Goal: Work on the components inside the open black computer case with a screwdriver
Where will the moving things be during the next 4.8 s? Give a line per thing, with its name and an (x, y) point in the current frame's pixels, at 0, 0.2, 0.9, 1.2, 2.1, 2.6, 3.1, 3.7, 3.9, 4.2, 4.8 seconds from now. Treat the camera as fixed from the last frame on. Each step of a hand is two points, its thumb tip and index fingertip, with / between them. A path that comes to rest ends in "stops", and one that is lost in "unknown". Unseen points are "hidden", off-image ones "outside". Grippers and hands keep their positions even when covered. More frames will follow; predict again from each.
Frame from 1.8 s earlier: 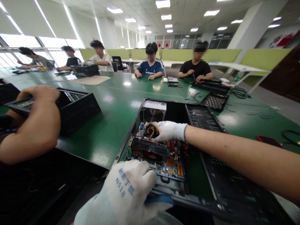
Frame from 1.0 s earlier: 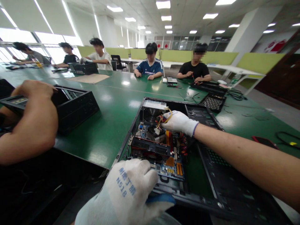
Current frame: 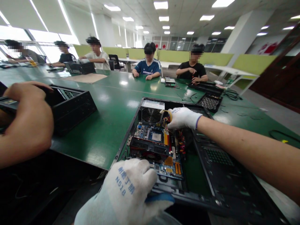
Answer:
CPU cooler with metal heatsink: (166, 119) (169, 117) (173, 116) (174, 117) (173, 119) hidden hidden hidden hidden hidden hidden
bundle of colored power cables: (166, 117) (168, 114) (172, 109) (172, 111) (171, 116) (170, 119) (173, 124) (173, 120) stops
left hand: (167, 195)/(150, 186) (168, 195)/(151, 187) (167, 193)/(150, 185) (167, 195)/(150, 186) (168, 197)/(150, 187) (168, 196)/(150, 186) (167, 196)/(151, 185) (166, 195)/(151, 186) (164, 185)/(155, 181) (167, 140)/(163, 140) (156, 141)/(158, 135)
right hand: (166, 127)/(168, 119) (168, 122)/(169, 114) (170, 112)/(171, 107) (170, 115)/(171, 109) (170, 114)/(171, 107) (171, 117)/(171, 114) (169, 120)/(166, 117) (174, 110)/(176, 109) (191, 113)/(190, 112) (202, 121)/(197, 115) (198, 124)/(192, 117)

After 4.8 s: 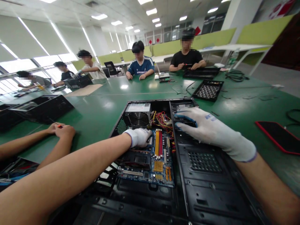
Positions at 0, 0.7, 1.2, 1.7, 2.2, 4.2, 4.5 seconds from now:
open black computer case with blue motherboard: (166, 159) (165, 159) (165, 158) (165, 159) (165, 159) (106, 131) (90, 129)
left hand: (147, 146)/(149, 138) (146, 144)/(149, 137) (147, 145)/(150, 137) (147, 145)/(149, 136) (147, 146)/(150, 136) (96, 169)/(94, 154) (116, 163)/(118, 157)
right hand: (178, 125)/(174, 116) (177, 127)/(173, 119) (177, 127)/(173, 121) (177, 128)/(173, 121) (177, 128)/(173, 121) (117, 112)/(122, 109) (108, 112)/(113, 111)

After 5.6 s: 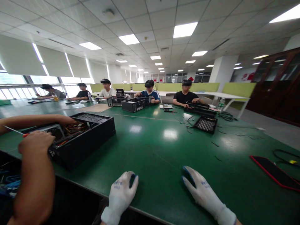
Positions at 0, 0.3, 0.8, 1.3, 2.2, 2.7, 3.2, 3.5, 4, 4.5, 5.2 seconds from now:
right hand: (185, 180)/(183, 168) (188, 183)/(183, 175) (186, 180)/(183, 171) (185, 181)/(185, 171) (187, 186)/(189, 176) (187, 188)/(190, 179) (187, 189)/(190, 180) (187, 188)/(190, 179) (187, 190)/(190, 180) (188, 192)/(190, 181) (187, 195)/(189, 184)

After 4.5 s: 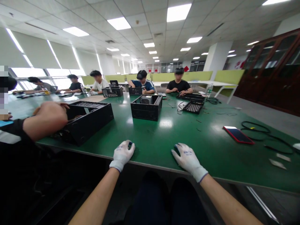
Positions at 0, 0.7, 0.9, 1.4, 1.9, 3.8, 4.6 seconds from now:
open black computer case with dark motherboard: (146, 107) (146, 107) (146, 107) (146, 107) (146, 105) (159, 123) (161, 129)
left hand: (133, 143)/(131, 144) (133, 145)/(131, 144) (138, 144)/(137, 145) (153, 134)/(152, 135) (153, 134)/(152, 134) unknown
right hand: (173, 150)/(176, 145) (172, 152)/(175, 146) (171, 147)/(172, 141) (163, 131)/(164, 127) (148, 107)/(151, 105) (171, 129)/(176, 136) (173, 135)/(176, 139)

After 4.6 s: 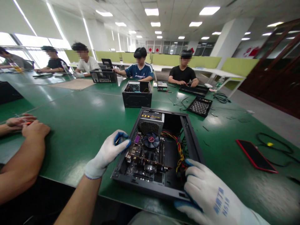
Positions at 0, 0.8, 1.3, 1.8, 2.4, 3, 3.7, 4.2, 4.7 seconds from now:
open black computer case with dark motherboard: (160, 155) (158, 164) (158, 170) (159, 172) (158, 182) (157, 180) (161, 183) (161, 183) (161, 176)
round black CPU fan with red label: (151, 140) (151, 140) (151, 140) (151, 140) (151, 140) (151, 140) (147, 157) (171, 147) hidden
left hand: (130, 140)/(127, 139) (128, 158)/(133, 141) (127, 164)/(131, 147) (127, 167)/(131, 149) (123, 180)/(128, 158) (123, 181)/(127, 161) (123, 180)/(127, 163) (122, 181)/(126, 161) (122, 177)/(120, 156)
right hand: (184, 202)/(186, 194) (191, 223)/(190, 217) outside outside outside outside/(178, 206) (156, 172)/(154, 167) (170, 151)/(172, 148) (165, 141)/(170, 139)

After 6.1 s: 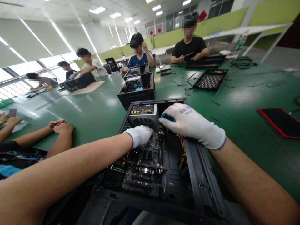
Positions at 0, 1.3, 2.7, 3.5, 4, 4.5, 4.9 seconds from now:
open black computer case with dark motherboard: (157, 159) (158, 160) (157, 162) (146, 163) (101, 143) (81, 134) (49, 127)
open black computer case with teal connectors: (137, 91) (137, 91) (137, 91) (137, 91) (137, 91) (137, 91) (132, 93)
left hand: (148, 142)/(151, 136) (148, 140)/(150, 135) (149, 146)/(153, 137) (159, 136)/(155, 135) unknown
right hand: (160, 120)/(164, 117) (161, 121)/(165, 120) (160, 121)/(165, 119) (193, 135)/(194, 117) unknown

